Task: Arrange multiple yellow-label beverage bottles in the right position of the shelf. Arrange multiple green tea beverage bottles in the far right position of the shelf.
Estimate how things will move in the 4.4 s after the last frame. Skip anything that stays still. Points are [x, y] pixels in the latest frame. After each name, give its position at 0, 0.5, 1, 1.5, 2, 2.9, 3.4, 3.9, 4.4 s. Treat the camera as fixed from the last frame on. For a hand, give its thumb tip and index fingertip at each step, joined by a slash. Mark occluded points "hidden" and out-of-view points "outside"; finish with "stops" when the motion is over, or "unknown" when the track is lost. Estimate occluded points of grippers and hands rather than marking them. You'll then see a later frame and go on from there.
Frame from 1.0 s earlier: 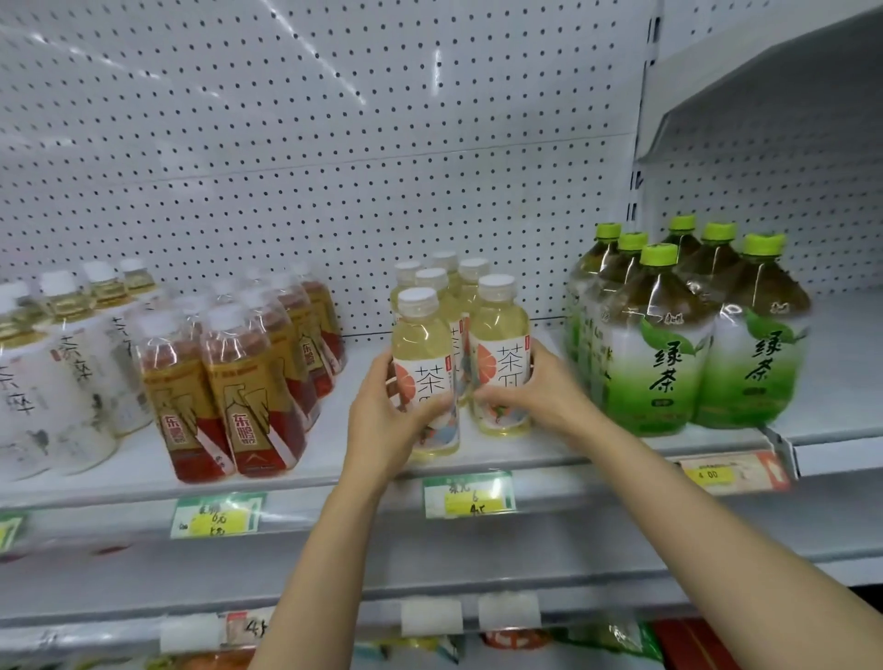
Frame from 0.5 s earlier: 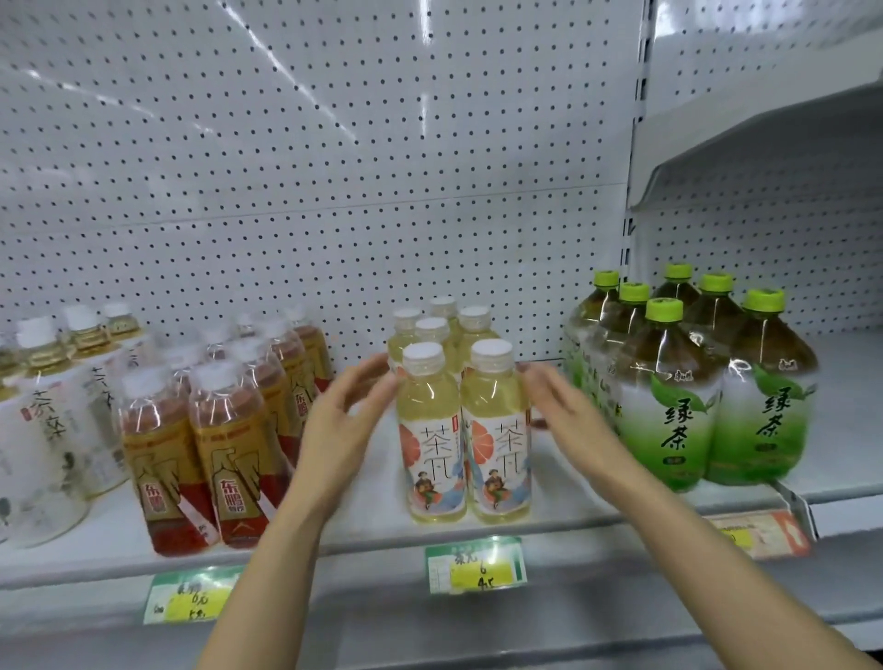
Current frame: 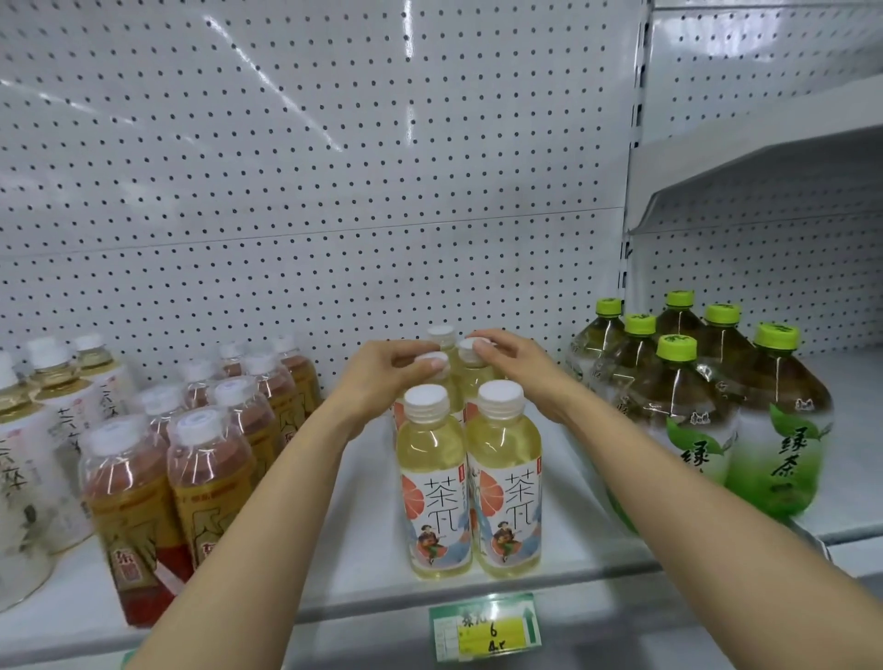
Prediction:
yellow tea bottle with white cap: [436, 381] [407, 403] [409, 401] [409, 401] [409, 401] [409, 393] [427, 395] stops
yellow tea bottle with white cap: [473, 378] [474, 405] [475, 397] [475, 397] [475, 397] [470, 391] [483, 389] stops
yellow tea bottle with white cap: [400, 401] [400, 401] [403, 365] [437, 362] [423, 365] stops
yellow tea bottle with white cap: [444, 347] [444, 347] [448, 359] [471, 360] stops
left hand: [442, 360]/[441, 347] [428, 371]/[435, 354] [412, 339]/[417, 346] [426, 345]/[439, 347] [371, 373]/[393, 371] [404, 437]/[391, 396] [452, 504]/[400, 416] [685, 508]/[630, 414] [677, 453]/[637, 372]
right hand: [474, 344]/[466, 339] [476, 364]/[473, 363] [433, 331]/[435, 319] [458, 338]/[460, 336] [514, 357]/[481, 371] [536, 389]/[520, 375] [477, 519]/[512, 439] [765, 495]/[809, 437] [771, 444]/[804, 371]

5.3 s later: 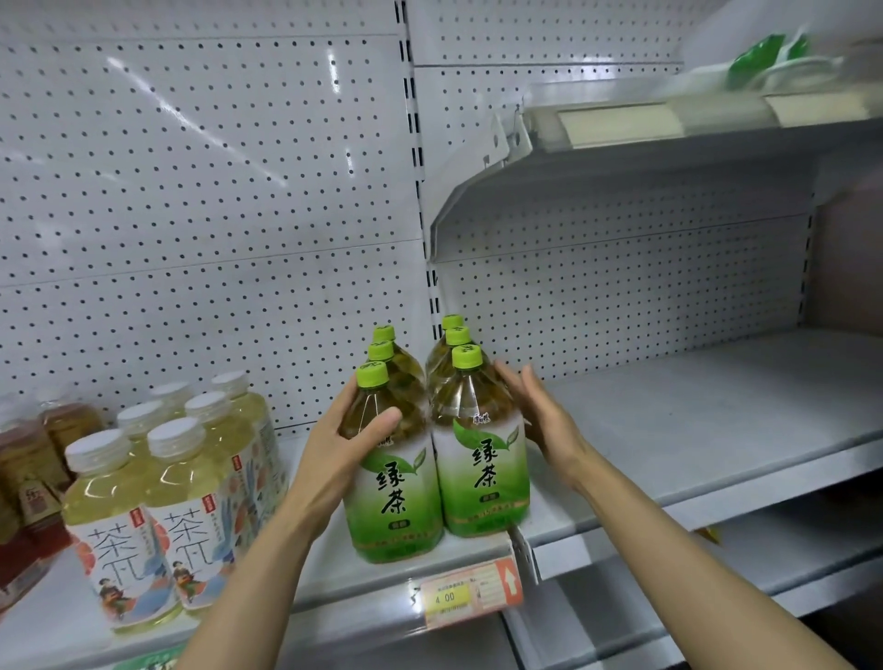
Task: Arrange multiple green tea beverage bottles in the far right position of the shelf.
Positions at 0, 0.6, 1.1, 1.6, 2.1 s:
left hand: [398, 414]/[386, 365] [400, 447]/[361, 377] [407, 470]/[361, 401] [415, 490]/[342, 402] [260, 654]/[274, 583]
right hand: [523, 365]/[493, 365] [488, 336]/[467, 352] [474, 436]/[483, 370] [470, 441]/[491, 376] [456, 492]/[512, 439]

